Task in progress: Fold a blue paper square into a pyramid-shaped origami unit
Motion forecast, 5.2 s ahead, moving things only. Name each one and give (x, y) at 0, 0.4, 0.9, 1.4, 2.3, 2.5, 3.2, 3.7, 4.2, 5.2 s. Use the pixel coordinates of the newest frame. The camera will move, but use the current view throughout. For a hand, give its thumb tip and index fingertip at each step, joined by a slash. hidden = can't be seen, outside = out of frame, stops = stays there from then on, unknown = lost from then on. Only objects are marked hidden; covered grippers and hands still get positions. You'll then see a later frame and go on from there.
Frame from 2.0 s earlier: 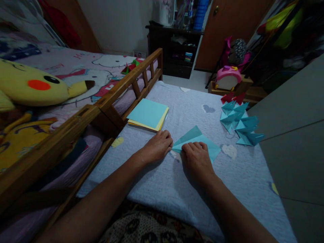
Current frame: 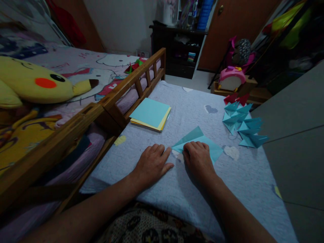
left hand: (171, 164)/(170, 151) (176, 167)/(176, 151) (176, 167)/(173, 151) (177, 166)/(179, 152) (180, 176)/(184, 155) (179, 176)/(183, 155) (179, 172)/(184, 157) (184, 176)/(188, 156) (184, 175)/(188, 158) (186, 174)/(186, 157)
right hand: (186, 149)/(184, 152) (185, 149)/(184, 152) (186, 149)/(184, 152) (185, 149)/(184, 152) (202, 154)/(201, 146) (203, 156)/(203, 148) (204, 156)/(207, 163) (204, 156)/(209, 166) (204, 156)/(209, 165) (196, 164)/(187, 155)

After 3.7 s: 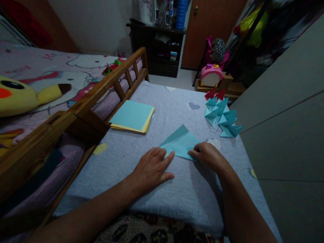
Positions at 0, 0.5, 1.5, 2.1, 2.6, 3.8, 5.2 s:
creased blue origami paper: (182, 142) (182, 143) (182, 142) (182, 143) (183, 144) (186, 143) (177, 147)
left hand: (172, 175)/(174, 154) (172, 173)/(174, 156) (173, 172)/(173, 156) (166, 169)/(161, 155) (164, 167)/(159, 154) (165, 156)/(174, 158) (156, 157)/(156, 159)
right hand: (190, 152)/(195, 160) (190, 151)/(195, 160) (183, 161)/(174, 153) (190, 167)/(181, 156) (212, 178)/(197, 164) (192, 162)/(189, 145) (185, 158)/(186, 163)

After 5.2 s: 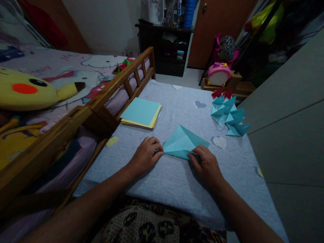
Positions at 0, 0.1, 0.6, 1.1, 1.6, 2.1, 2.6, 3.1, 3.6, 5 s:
left hand: (162, 151)/(163, 154) (162, 151)/(162, 154) (164, 151)/(165, 150) (175, 175)/(180, 162) (176, 183)/(179, 162) (171, 184)/(174, 160) (171, 184)/(173, 160) (165, 176)/(169, 155) (158, 164)/(164, 153) (160, 169)/(162, 151)
right hand: (191, 154)/(191, 158) (192, 153)/(192, 156) (191, 153)/(192, 156) (191, 153)/(192, 146) stops

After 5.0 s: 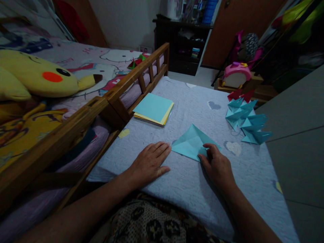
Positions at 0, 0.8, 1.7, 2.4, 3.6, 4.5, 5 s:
left hand: (168, 167)/(171, 150) (169, 167)/(171, 150) (168, 167)/(171, 150) (168, 167)/(171, 150) (171, 174)/(175, 152) (165, 163)/(165, 145) (182, 189)/(185, 161)
right hand: (201, 153)/(203, 147) (201, 157)/(203, 151) (200, 162)/(203, 167) (200, 153)/(202, 156) stops

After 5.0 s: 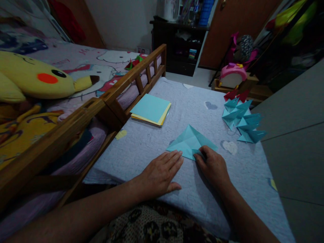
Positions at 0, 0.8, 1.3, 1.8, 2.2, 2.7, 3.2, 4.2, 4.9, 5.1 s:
left hand: (180, 189)/(182, 161) (171, 184)/(175, 155) (174, 179)/(175, 156) (187, 184)/(191, 163) (187, 183)/(191, 162) (185, 182)/(191, 161) (186, 182)/(190, 161) (172, 170)/(175, 155) (168, 166)/(171, 155) (166, 165)/(170, 154)
right hand: (197, 154)/(199, 158) (197, 154)/(199, 157) (200, 154)/(204, 144) (200, 157)/(202, 146) (202, 157)/(202, 162) (202, 154)/(203, 153) (202, 154)/(200, 155) (192, 167)/(180, 154) (222, 180)/(206, 166) (226, 182)/(210, 168)

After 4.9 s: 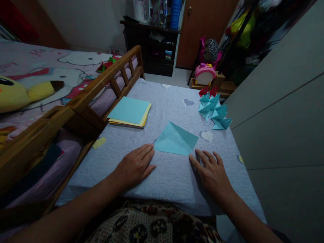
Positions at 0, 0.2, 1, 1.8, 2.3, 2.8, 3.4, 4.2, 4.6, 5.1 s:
creased blue origami paper: (175, 140) (176, 140) (178, 135) (175, 133) (176, 137) (173, 137) (173, 136) stops
left hand: (154, 164)/(156, 153) (152, 164)/(155, 153) (170, 151)/(176, 150) (156, 143)/(163, 141) (157, 144)/(159, 147) (158, 145)/(157, 148) (156, 145)/(157, 147) (153, 144)/(155, 147) (154, 144)/(154, 146) (167, 163)/(173, 155)
right hand: (203, 166)/(190, 156) (207, 166)/(193, 158) (187, 153)/(185, 153) (185, 152)/(182, 153) (187, 151)/(179, 149) (176, 160)/(174, 155) (180, 155)/(177, 156) (182, 141)/(185, 144) stops

